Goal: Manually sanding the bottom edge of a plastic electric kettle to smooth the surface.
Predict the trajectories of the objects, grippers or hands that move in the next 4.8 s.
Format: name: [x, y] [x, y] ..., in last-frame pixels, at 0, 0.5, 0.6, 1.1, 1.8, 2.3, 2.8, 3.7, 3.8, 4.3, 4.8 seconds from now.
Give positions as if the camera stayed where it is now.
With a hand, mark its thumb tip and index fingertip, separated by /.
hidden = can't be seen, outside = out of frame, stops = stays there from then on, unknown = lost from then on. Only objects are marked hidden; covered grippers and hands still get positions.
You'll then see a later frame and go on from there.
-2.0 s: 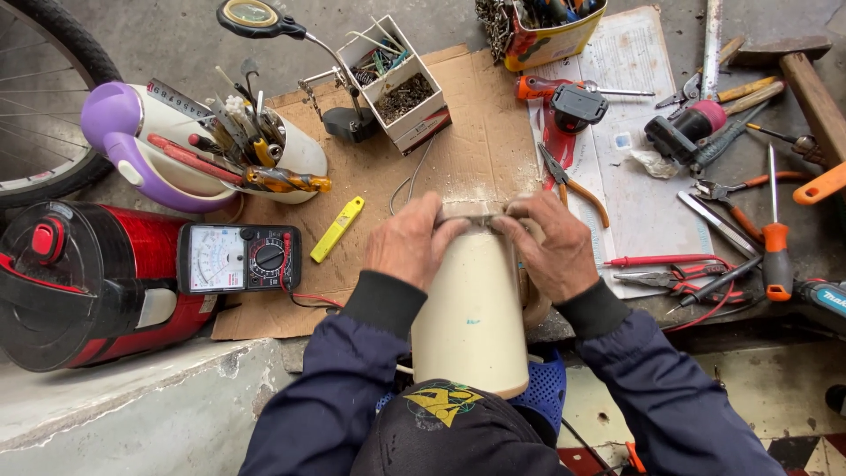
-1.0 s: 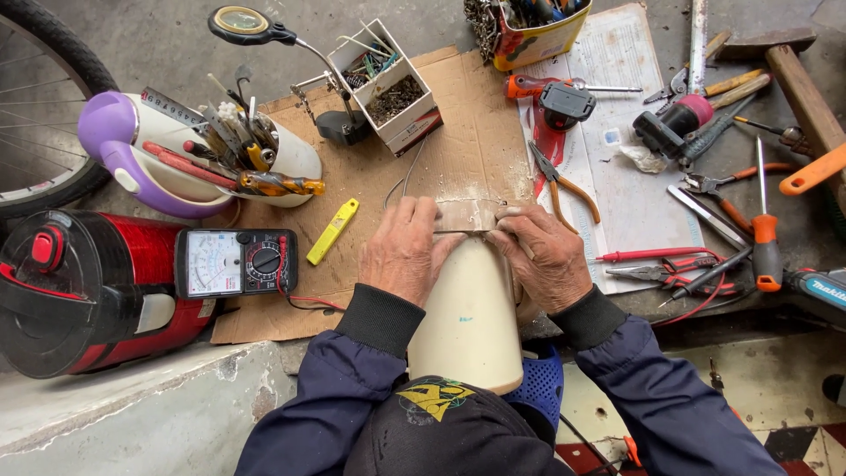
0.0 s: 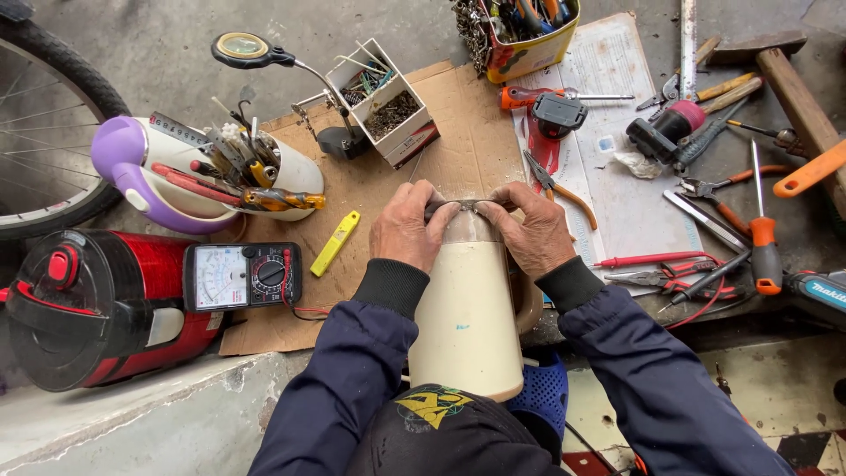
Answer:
thin metal scraper blade: [468, 204] [476, 241] [478, 235] [473, 202] [472, 209] [471, 211] [468, 215] [453, 210] [450, 206] [456, 211] [462, 204]
left hand: [455, 207]/[435, 210] [462, 243]/[441, 253] [465, 237]/[443, 245] [461, 205]/[440, 210] [461, 211]/[437, 215] [460, 216]/[437, 220] [454, 215]/[433, 225] [435, 218]/[415, 221] [436, 214]/[413, 213] [439, 214]/[420, 219] [446, 210]/[424, 213]
right hand: [479, 205]/[490, 205] [489, 238]/[494, 235] [490, 235]/[497, 233] [488, 204]/[496, 207] [489, 210]/[494, 214] [491, 209]/[494, 213] [489, 213]/[492, 215] [472, 209]/[481, 209] [467, 205]/[475, 205] [472, 208]/[483, 212] [477, 203]/[485, 203]

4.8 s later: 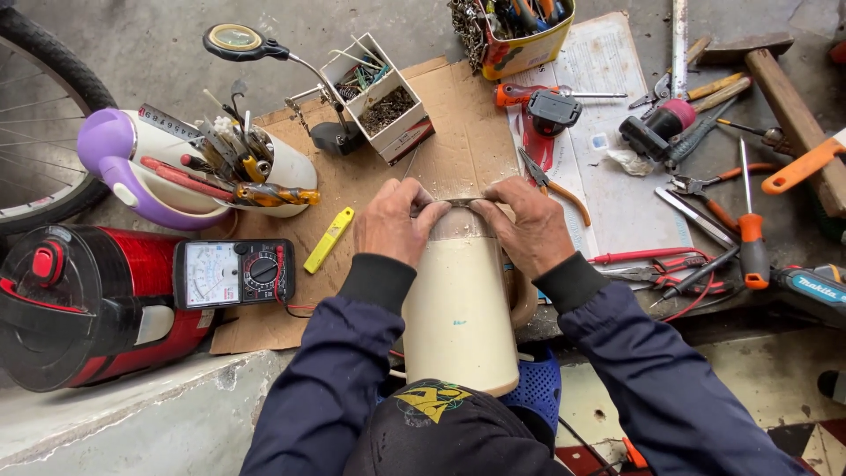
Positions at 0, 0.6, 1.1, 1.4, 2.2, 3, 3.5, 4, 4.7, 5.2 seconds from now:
thin metal scraper blade: [460, 201] [478, 235] [477, 223] [478, 197] [484, 232] [488, 224] [488, 228] [484, 210] [491, 227] [485, 204]
left hand: [444, 207]/[422, 209] [464, 236]/[441, 244] [465, 225]/[442, 231] [465, 204]/[440, 204] [475, 235]/[449, 239] [476, 226]/[454, 229] [479, 229]/[453, 234] [469, 209]/[451, 212] [488, 230]/[461, 234] [472, 201]/[453, 207]
right hand: [475, 199]/[484, 200] [487, 236]/[495, 237] [491, 223]/[495, 226] [491, 204]/[496, 205] [495, 231]/[502, 232] [501, 226]/[504, 229] [498, 230]/[503, 229] [495, 211]/[498, 211] [502, 230]/[505, 227] [497, 208]/[498, 207]

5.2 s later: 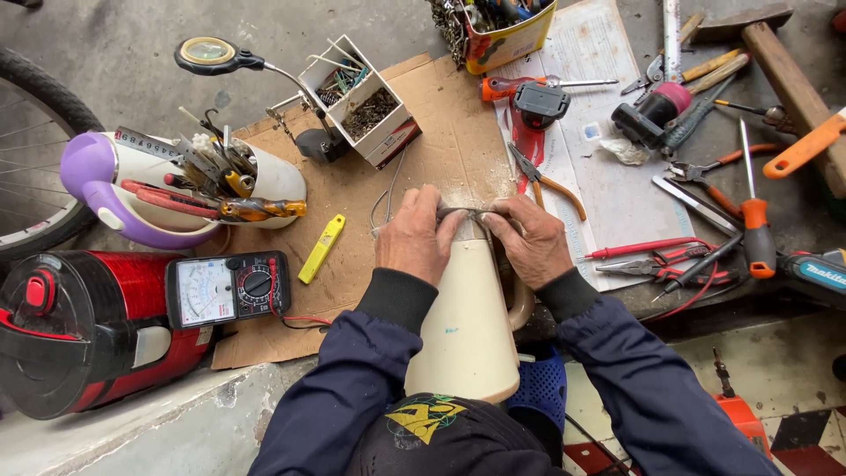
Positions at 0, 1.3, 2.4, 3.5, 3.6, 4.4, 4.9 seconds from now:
thin metal scraper blade: [472, 212] [471, 223] [464, 237] [456, 237] [448, 222] [462, 246] [465, 236]
left hand: [459, 209]/[438, 217] [459, 229]/[437, 234] [449, 241]/[430, 246] [437, 243]/[415, 249] [436, 231]/[413, 239] [449, 252]/[425, 262] [447, 240]/[426, 254]
right hand: [485, 214]/[487, 213] [483, 222]/[485, 222] [485, 231]/[483, 232] [483, 225]/[479, 225] [476, 217]/[477, 214] [488, 239]/[485, 231] [487, 231]/[486, 228]

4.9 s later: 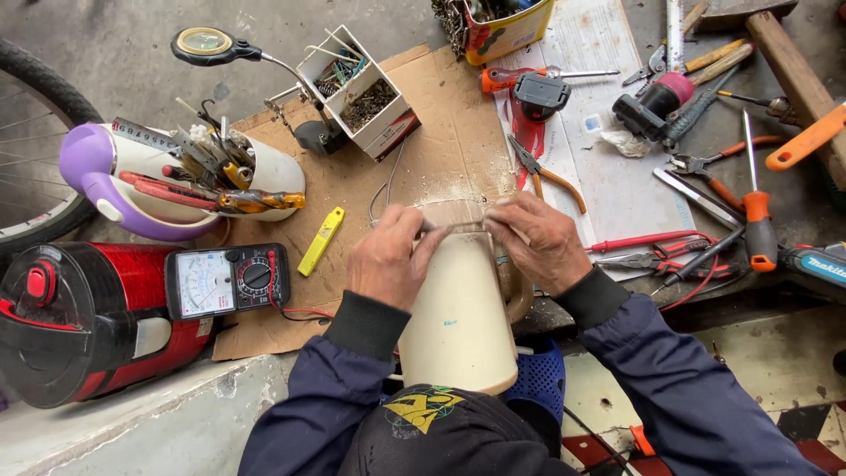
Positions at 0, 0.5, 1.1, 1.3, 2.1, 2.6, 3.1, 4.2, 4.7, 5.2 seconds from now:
thin metal scraper blade: [463, 225] [467, 222] [485, 222] [484, 223] [425, 190] [410, 225] [408, 239] [414, 239] [419, 229] [422, 236]
left hand: [444, 229]/[423, 242] [448, 226]/[426, 234] [474, 226]/[452, 228] [476, 225]/[445, 234] [402, 200]/[395, 203] [400, 234]/[394, 239] [402, 246]/[392, 251] [402, 250]/[388, 258] [403, 237]/[388, 247] [406, 244]/[390, 253]
right hand: [485, 219]/[484, 216] [492, 217]/[488, 214] [499, 225]/[496, 219] [500, 227]/[498, 223] [440, 193]/[458, 188] [421, 220]/[431, 214] [411, 238]/[428, 234] [428, 236]/[445, 232] [432, 221]/[448, 218] [434, 231]/[451, 228]

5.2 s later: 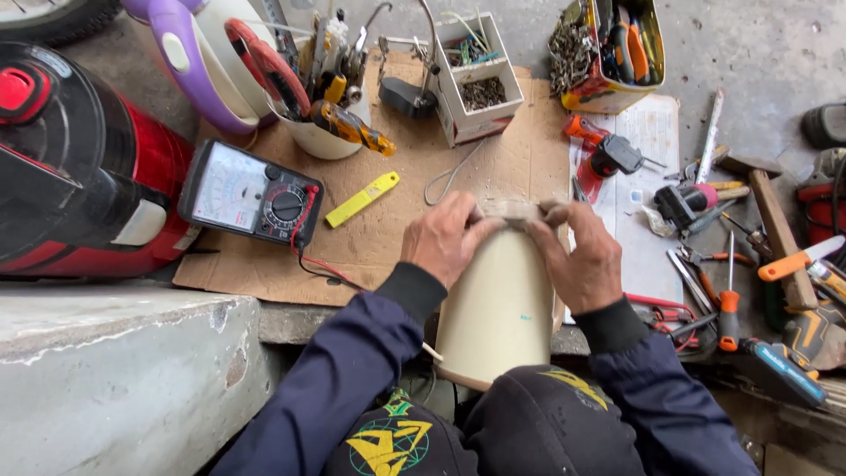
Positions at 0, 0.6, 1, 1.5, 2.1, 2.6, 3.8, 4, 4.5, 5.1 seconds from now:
thin metal scraper blade: [514, 222] [514, 228] [514, 226] [504, 222] [505, 205] [507, 199] [511, 205] [512, 196] [528, 187] [515, 186]
left hand: [498, 223]/[468, 225] [500, 231]/[472, 230] [498, 225]/[472, 228] [491, 226]/[465, 231] [491, 210]/[465, 215] [492, 203]/[463, 205] [493, 209]/[466, 215] [496, 202]/[466, 204] [516, 214]/[485, 225] [504, 185]/[498, 163]
right hand: [526, 222]/[546, 225] [526, 230]/[549, 234] [526, 225]/[546, 231] [516, 220]/[539, 224] [523, 206]/[540, 211] [521, 200]/[543, 203] [525, 209]/[548, 209] [525, 201]/[546, 198] [525, 192]/[527, 186] [547, 205]/[538, 195]

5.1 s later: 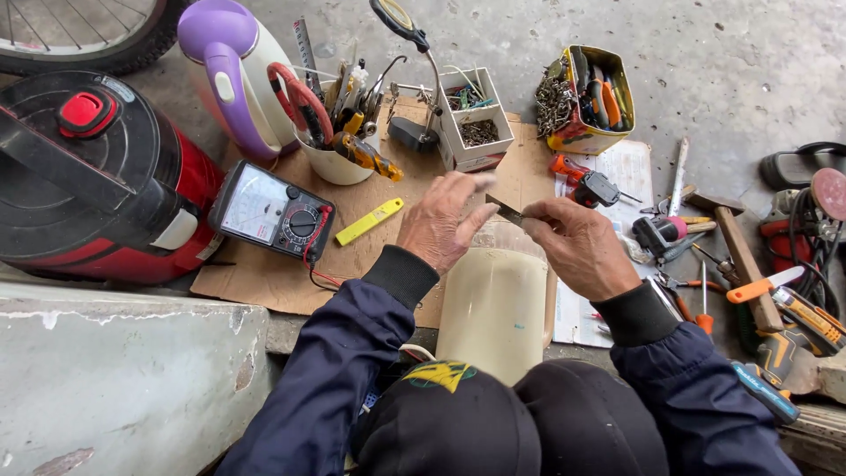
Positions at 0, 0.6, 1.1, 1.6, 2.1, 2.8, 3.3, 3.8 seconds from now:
thin metal scraper blade: [505, 209] [492, 248] [497, 240] [496, 236] [499, 218] [499, 235] [495, 251] [493, 245]
left hand: [496, 207]/[491, 189] [484, 251]/[471, 250] [487, 241]/[473, 241] [484, 232]/[473, 238] [487, 219]/[475, 225] [489, 229]/[474, 235] [484, 253]/[471, 257] [480, 244]/[469, 250]
right hand: [533, 225]/[525, 217] [503, 249]/[511, 247] [503, 241]/[521, 245] [506, 235]/[522, 238] [509, 221]/[523, 222] [509, 235]/[524, 240] [508, 249]/[519, 251] [503, 243]/[515, 246]

